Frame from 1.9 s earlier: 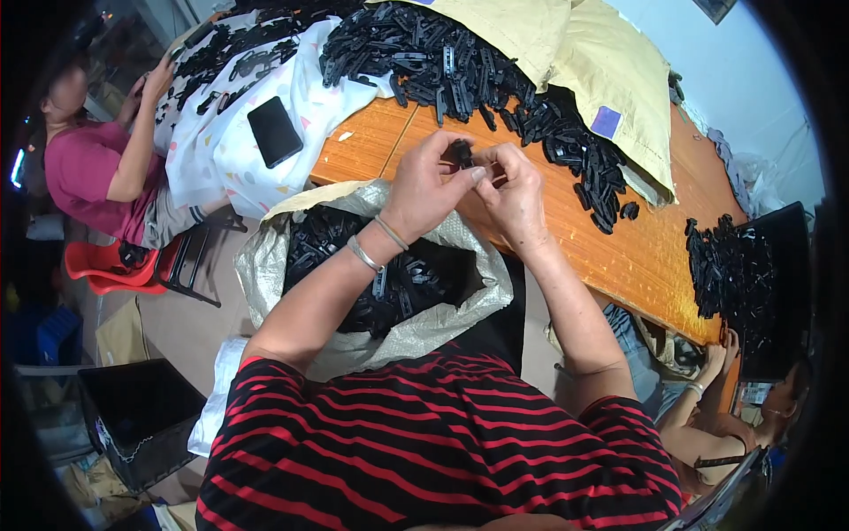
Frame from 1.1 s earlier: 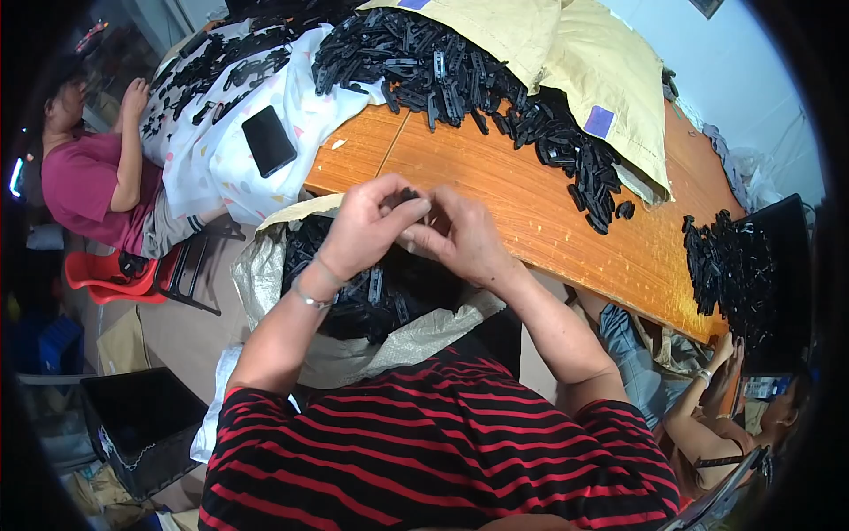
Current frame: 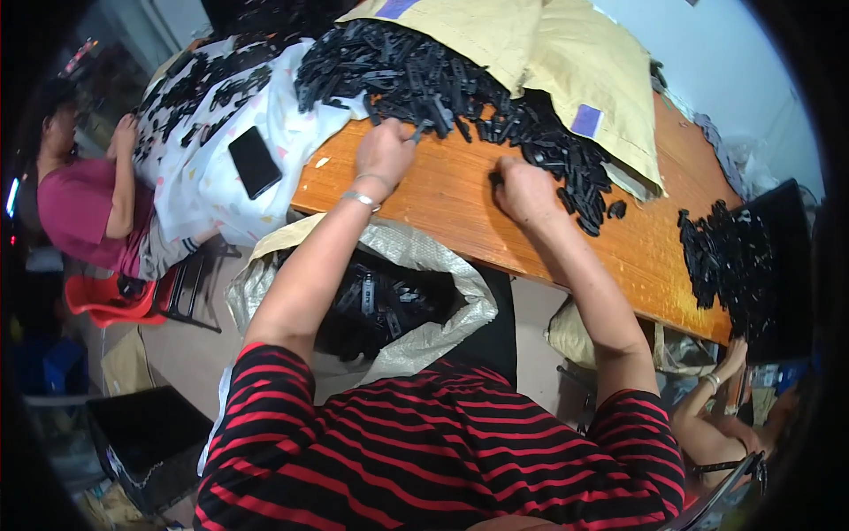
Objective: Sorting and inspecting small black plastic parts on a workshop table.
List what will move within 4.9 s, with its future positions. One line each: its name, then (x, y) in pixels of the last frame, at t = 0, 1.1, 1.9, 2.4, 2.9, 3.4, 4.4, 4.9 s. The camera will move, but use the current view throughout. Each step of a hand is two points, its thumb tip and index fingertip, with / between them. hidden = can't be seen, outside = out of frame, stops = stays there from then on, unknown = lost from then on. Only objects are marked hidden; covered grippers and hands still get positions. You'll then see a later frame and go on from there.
clear water bottle with white cap: hidden hidden hidden hidden hidden (689, 270) (599, 219) (320, 63)
long black plastic part: (414, 135) (439, 173) (431, 174) (426, 185) (422, 193) hidden hidden hidden
short black plastic part: (496, 178) (465, 164) (450, 180) (435, 185) (431, 193) hidden hidden hidden
left hand: (409, 137)/(400, 137) (440, 179)/(442, 156) (446, 189)/(445, 158) (443, 194)/(444, 172) (435, 202)/(440, 182) (393, 267)/(399, 267) (601, 241)/(600, 182) (339, 61)/(316, 36)
right hand: (499, 179)/(500, 169) (468, 177)/(468, 165) (457, 192)/(458, 179) (443, 200)/(448, 180) (437, 210)/(443, 187) (404, 269)/(411, 256) (478, 284)/(479, 282) (522, 230)/(524, 236)

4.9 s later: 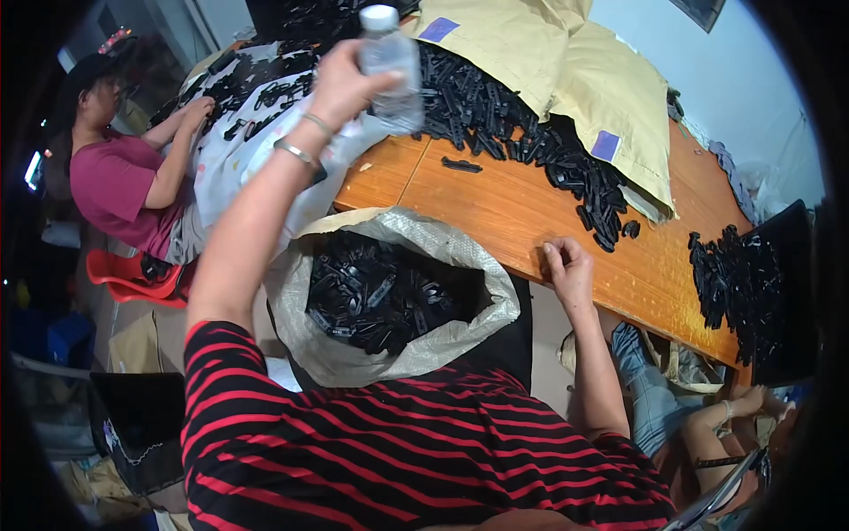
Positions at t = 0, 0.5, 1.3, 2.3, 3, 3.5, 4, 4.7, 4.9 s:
clear water bottle with white cap: (391, 73) (215, 96) (217, 118) (226, 115) (223, 116) (219, 118) (234, 112) stops
long black plastic part: (462, 165) (462, 165) (462, 165) (462, 165) (462, 165) (462, 165) (466, 165) (484, 183) (491, 184)
short black plastic part: hidden hidden hidden hidden hidden hidden (577, 211) (550, 232) (539, 223)
left hand: (396, 74)/(375, 48) (223, 83)/(203, 83) (224, 108)/(199, 112) (233, 106)/(216, 105) (227, 115)/(202, 116) (216, 114)/(196, 111) (457, 165)/(461, 153) (478, 192)/(471, 181) (481, 193)/(477, 184)
right hand: (546, 244)/(547, 250) (552, 239)/(556, 243) (554, 240)/(558, 245) (559, 244)/(563, 247) (554, 244)/(559, 247) (547, 244)/(553, 247) (578, 215)/(583, 205) (550, 239)/(557, 230) (537, 230)/(545, 221)

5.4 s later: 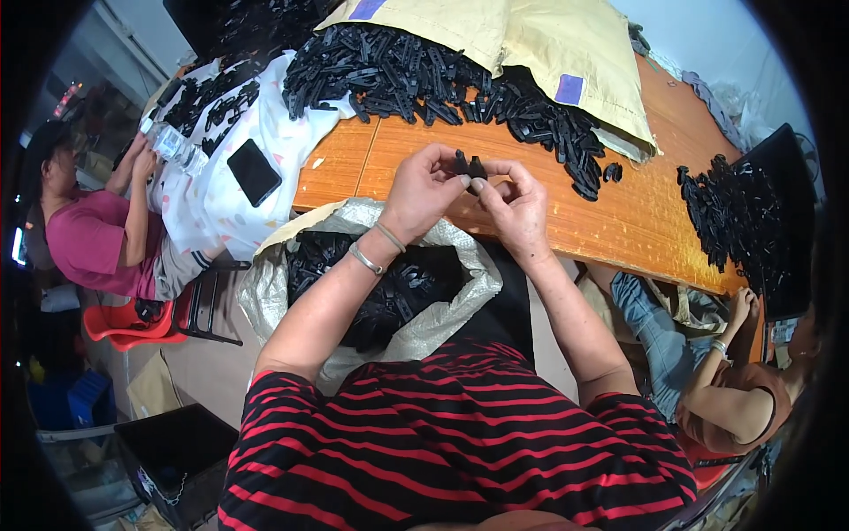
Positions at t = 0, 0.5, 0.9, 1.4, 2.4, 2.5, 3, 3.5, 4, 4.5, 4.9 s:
long black plastic part: (460, 165) (456, 178) (450, 187) hidden hidden hidden hidden hidden hidden hidden hidden
short black plastic part: (478, 169) (466, 179) (457, 188) hidden hidden hidden hidden hidden hidden hidden hidden
long black plastic part: hidden hidden hidden hidden (404, 109) (406, 112) (413, 140) (427, 147) (450, 156) (444, 165) (451, 174)
short black plastic part: hidden hidden hidden hidden (497, 191) (499, 193) (509, 204) (493, 190) (468, 163) (460, 170) (460, 175)
left hand: (465, 178)/(463, 163) (473, 192)/(461, 173) (468, 200)/(461, 184) (377, 270)/(378, 259) (408, 124)/(398, 112) (407, 126)/(396, 112) (422, 152)/(421, 143) (440, 167)/(436, 150) (455, 174)/(456, 148) (453, 177)/(451, 156) (465, 186)/(462, 163)
right hand: (475, 181)/(480, 169) (468, 193)/(479, 176) (455, 203)/(465, 182) (532, 201)/(540, 196) (502, 194)/(512, 183) (505, 197)/(513, 185) (517, 196)/(516, 183) (499, 201)/(497, 189) (467, 173)/(473, 161) (462, 181)/(468, 166) (470, 187)/(476, 163)

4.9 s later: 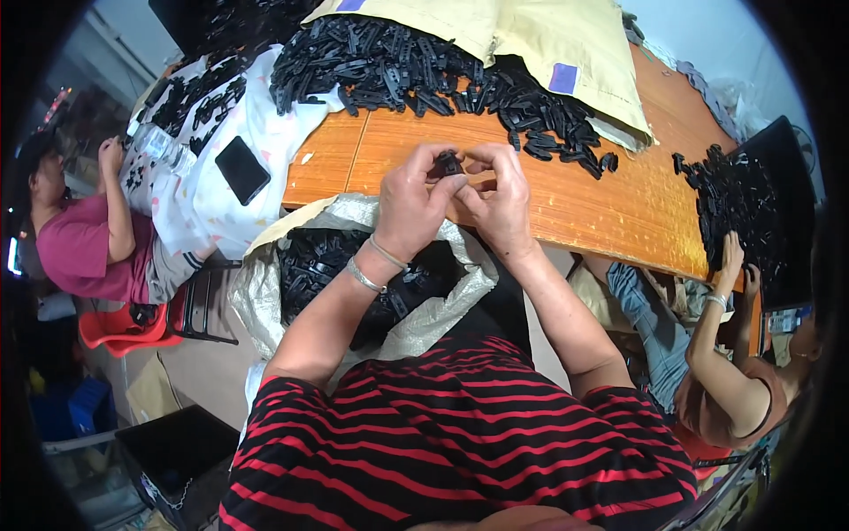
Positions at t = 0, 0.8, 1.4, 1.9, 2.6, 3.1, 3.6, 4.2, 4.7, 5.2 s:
long black plastic part: hidden hidden hidden hidden hidden (407, 125) (419, 133) (424, 155) (417, 157) hidden
short black plastic part: hidden hidden (515, 137) (500, 161) (473, 179) (453, 139) (438, 137) (433, 156) (425, 157) hidden
left hand: (457, 176)/(454, 153) (374, 230)/(379, 224) (345, 101)/(352, 96) (347, 107)/(350, 104) (349, 114)/(351, 110) (413, 129)/(402, 124) (430, 147)/(426, 117) (435, 164)/(436, 141) (434, 162)/(439, 149) (441, 237)/(460, 233)
right hand: (462, 177)/(468, 153) (509, 150)/(504, 143) (531, 143)/(515, 139) (509, 169)/(512, 152) (473, 193)/(486, 181) (456, 153)/(457, 143) (442, 151)/(445, 138) (434, 172)/(442, 149) (423, 179)/(432, 149) (551, 165)/(559, 158)

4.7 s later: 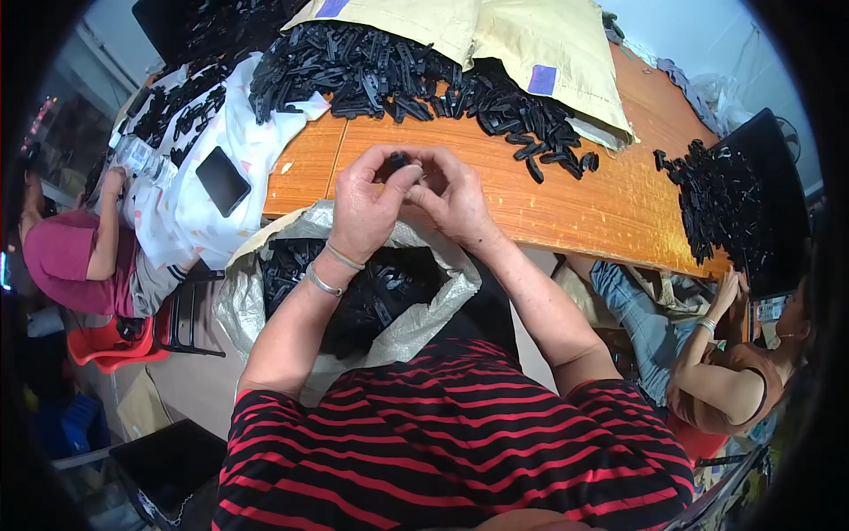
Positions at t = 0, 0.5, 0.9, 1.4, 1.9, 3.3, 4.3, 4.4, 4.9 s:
short black plastic part: hidden (534, 163) (518, 173) (493, 188) (497, 185) (429, 147) (398, 158) (401, 163) hidden
long black plastic part: hidden hidden hidden hidden hidden (408, 152) (385, 157) (393, 164) hidden
left hand: (411, 169)/(416, 156) (419, 245)/(438, 240) (672, 494)/(670, 469) (591, 504)/(614, 475) (351, 126)/(354, 113) (401, 153)/(410, 149) (398, 168)/(392, 135) (402, 174)/(398, 144) (349, 231)/(352, 237)
right hand: (401, 186)/(409, 156) (529, 167)/(538, 160) (518, 180)/(533, 175) (501, 199)/(510, 185) (498, 192)/(515, 189) (426, 157)/(427, 143) (410, 169)/(413, 142) (404, 186)/(407, 157) (398, 221)/(404, 211)

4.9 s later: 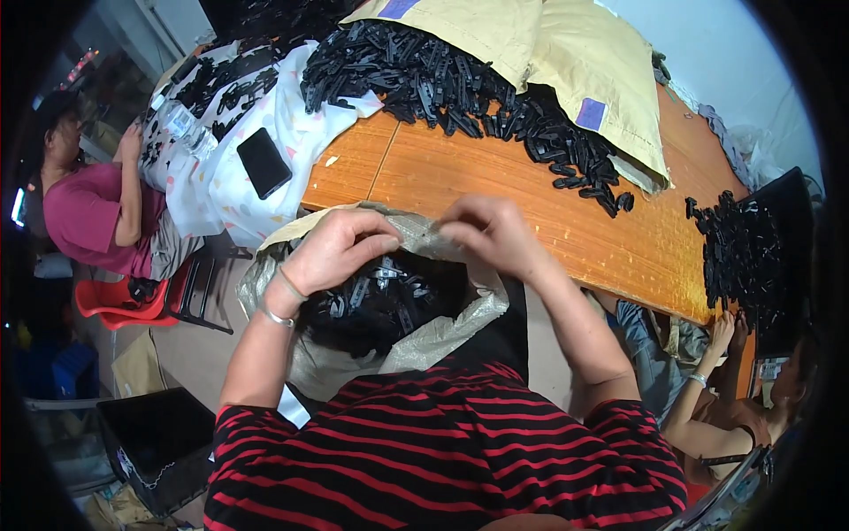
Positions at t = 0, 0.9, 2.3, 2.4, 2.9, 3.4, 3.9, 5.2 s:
long black plastic part: hidden (449, 157) (456, 163) (454, 165) (453, 164) (454, 174) (449, 185) hidden
short black plastic part: hidden (493, 165) (471, 169) (469, 168) (468, 167) (464, 176) (459, 186) hidden
long black plastic part: hidden hidden (434, 141) (434, 141) (434, 141) (434, 141) (434, 141) (455, 159)
left hand: (394, 234)/(394, 240) (440, 164)/(458, 146) (463, 177)/(461, 163) (462, 178)/(459, 164) (461, 179)/(458, 162) (469, 187)/(460, 162) (464, 193)/(460, 176) (445, 156)/(446, 152)
right hand: (442, 233)/(448, 223) (506, 163)/(501, 153) (475, 180)/(475, 173) (472, 180)/(470, 170) (473, 181)/(475, 170) (467, 183)/(478, 162) (453, 199)/(462, 172) (521, 174)/(527, 162)

